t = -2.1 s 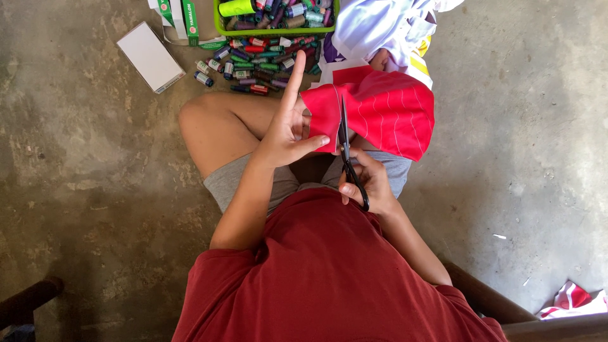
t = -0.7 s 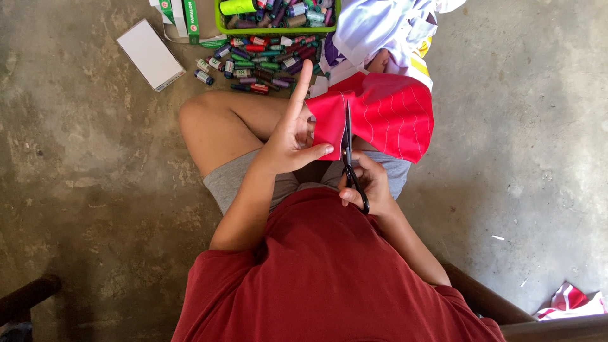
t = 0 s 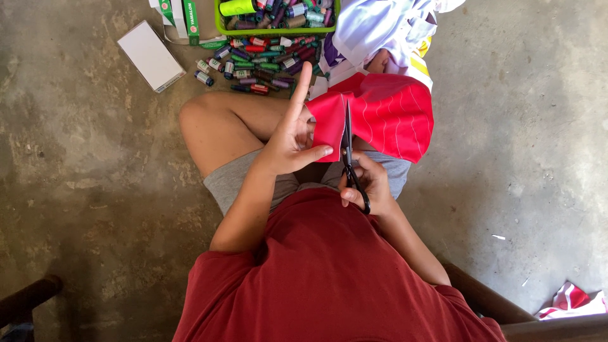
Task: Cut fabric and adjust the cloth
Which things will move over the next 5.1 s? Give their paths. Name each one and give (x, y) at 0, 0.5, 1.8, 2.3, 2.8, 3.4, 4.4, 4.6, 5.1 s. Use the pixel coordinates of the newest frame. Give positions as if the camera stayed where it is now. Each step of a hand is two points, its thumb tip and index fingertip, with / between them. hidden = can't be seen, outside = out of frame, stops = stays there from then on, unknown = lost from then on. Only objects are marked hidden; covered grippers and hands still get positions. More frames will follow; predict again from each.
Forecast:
black scissors: (349, 157) (347, 156) (410, 112) (444, 103) (424, 106) (405, 121) (353, 151) stops
red pinstriped fabric: (380, 114) (375, 114) (363, 114) (380, 109) (367, 116) (372, 113) stops
left hand: (334, 146)/(304, 68) (322, 100)/(330, 91) (308, 142)/(315, 138) (335, 108)/(343, 92) (319, 145)/(317, 122) (331, 100)/(339, 88) (340, 112)/(339, 56) (343, 119)/(341, 58) (344, 124)/(337, 54)
right hand: (341, 193)/(340, 155) (351, 187)/(340, 161) (396, 134)/(399, 116) (413, 134)/(430, 108) (402, 132)/(414, 112) (398, 142)/(395, 127) (349, 188)/(345, 152) (347, 189)/(345, 152) (343, 189)/(345, 152)

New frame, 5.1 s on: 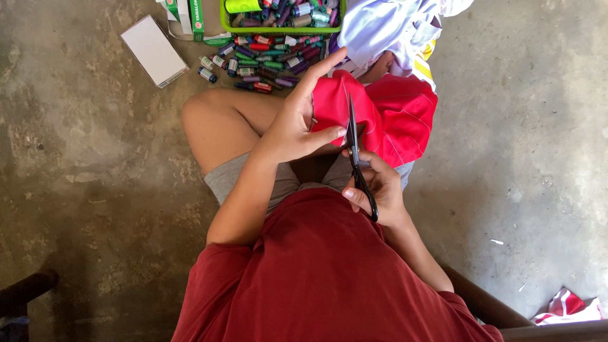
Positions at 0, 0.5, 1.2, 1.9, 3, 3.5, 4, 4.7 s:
black scissors: (354, 156) (353, 156) (351, 154) (350, 153) (392, 131) (402, 142) (582, 92) (397, 121)
red pinstriped fabric: (380, 115) (379, 115) (378, 114) (377, 116) (364, 126) (365, 128) (412, 69) (377, 99)
left hand: (348, 125)/(343, 55) (347, 128)/(340, 57) (346, 130)/(340, 56) (345, 129)/(337, 60) (297, 163)/(299, 163) (307, 162)/(314, 155) (281, 52)/(293, 40) (329, 117)/(338, 110)
right hand: (344, 191)/(347, 153) (340, 190)/(345, 155) (338, 190)/(343, 155) (336, 188)/(342, 154) (383, 155)/(393, 136) (406, 169)/(410, 145) (556, 87)/(605, 73) (389, 144)/(408, 125)

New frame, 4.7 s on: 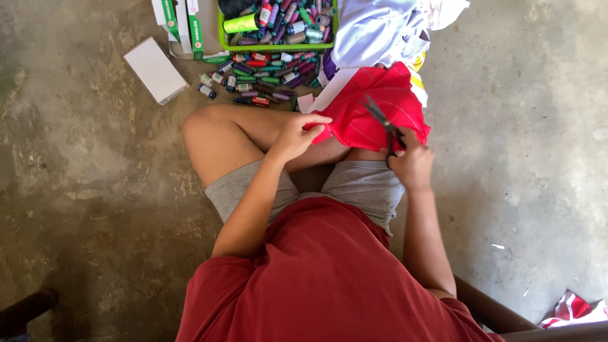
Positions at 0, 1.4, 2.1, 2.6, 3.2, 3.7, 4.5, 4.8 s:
black scissors: (389, 128) (346, 158) (343, 159) (342, 159) (358, 160) (360, 152) (381, 147) (353, 155)
red pinstriped fabric: (369, 107) (369, 118) (368, 118) (368, 118) (367, 120) (361, 124) (368, 117) (371, 118)
left hand: (323, 126)/(332, 120) (316, 109)/(317, 79) (317, 111)/(306, 70) (316, 113)/(305, 70) (310, 128)/(320, 123) (317, 166)/(321, 158) (321, 110)/(325, 88) (326, 115)/(315, 80)
right hand: (382, 151)/(400, 131) (344, 187)/(338, 159) (342, 188)/(334, 160) (347, 186)/(333, 159) (355, 189)/(355, 161) (357, 183)/(356, 153) (375, 174)/(374, 140) (356, 183)/(346, 158)

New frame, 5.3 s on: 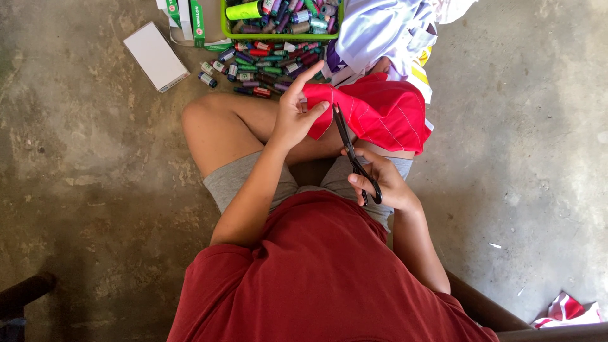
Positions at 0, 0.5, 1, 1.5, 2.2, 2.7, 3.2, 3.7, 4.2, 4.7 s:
black scissors: (350, 150) (349, 150) (347, 150) (344, 149) (341, 150) (340, 150) (339, 150) (341, 151) (340, 160) (389, 124)
red pinstriped fabric: (377, 112) (377, 113) (376, 112) (375, 112) (375, 111) (375, 111) (374, 111) (377, 112) (378, 114) (365, 119)
left hand: (329, 100)/(323, 63) (324, 97)/(311, 61) (323, 96)/(307, 58) (321, 99)/(309, 63) (323, 99)/(309, 64) (320, 101)/(292, 62) (323, 108)/(319, 80) (325, 108)/(332, 94) (314, 93)/(320, 98) (316, 153)/(325, 144)
right hand: (348, 176)/(341, 156) (348, 176)/(341, 155) (345, 176)/(339, 155) (341, 174)/(336, 156) (340, 174)/(333, 153) (334, 174)/(330, 151) (337, 174)/(334, 152) (337, 176)/(335, 153) (338, 192)/(339, 164) (379, 151)/(399, 124)

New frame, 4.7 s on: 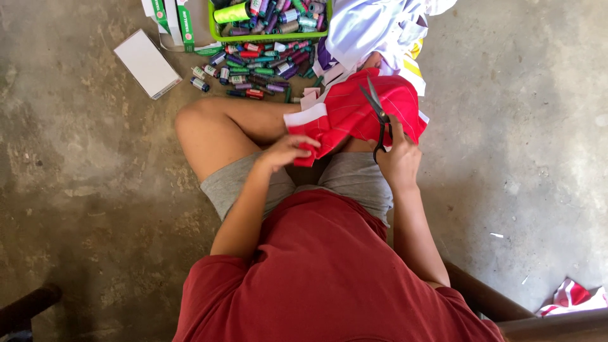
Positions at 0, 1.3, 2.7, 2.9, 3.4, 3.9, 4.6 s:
black scissors: (382, 118) (529, 96) (351, 147) (351, 150) (348, 154) (345, 153) (342, 150)
red pinstriped fabric: (357, 114) (385, 106) (375, 116) stops
left hand: (311, 151)/(319, 141) (304, 86)/(310, 69) (331, 101)/(331, 70) (329, 103)/(330, 72) (329, 104)/(323, 64) (332, 110)/(322, 64) (331, 120)/(327, 72)
right hand: (373, 146)/(391, 118) (488, 114)/(529, 87) (348, 179)/(342, 154) (350, 179)/(343, 157) (349, 179)/(340, 163) (344, 179)/(335, 159) (335, 178)/(333, 154)

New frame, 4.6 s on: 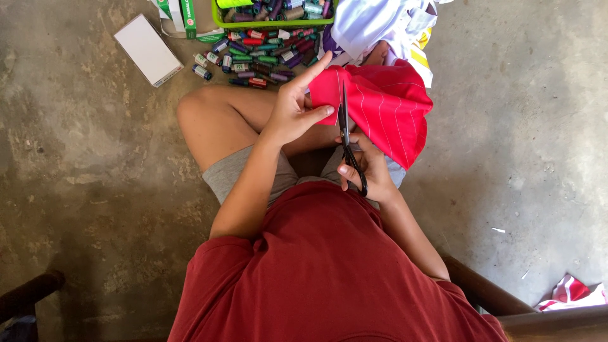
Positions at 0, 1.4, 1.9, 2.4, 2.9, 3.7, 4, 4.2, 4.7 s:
black scissors: (346, 139) (345, 140) (344, 139) (343, 139) (342, 139) (341, 138) (341, 138) (343, 142) (359, 135)
left hand: (335, 107)/(331, 55) (332, 109)/(330, 57) (331, 109)/(329, 58) (330, 111)/(329, 59) (330, 112)/(328, 58) (330, 112)/(326, 59) (329, 113)/(326, 58) (312, 103)/(315, 56) (316, 151)/(325, 141)
right hand: (338, 167)/(336, 143) (333, 166)/(336, 140) (332, 165)/(335, 141) (331, 165)/(335, 140) (329, 165)/(334, 141) (329, 165)/(334, 142) (328, 165)/(334, 142) (335, 172)/(338, 142) (365, 156)/(369, 136)

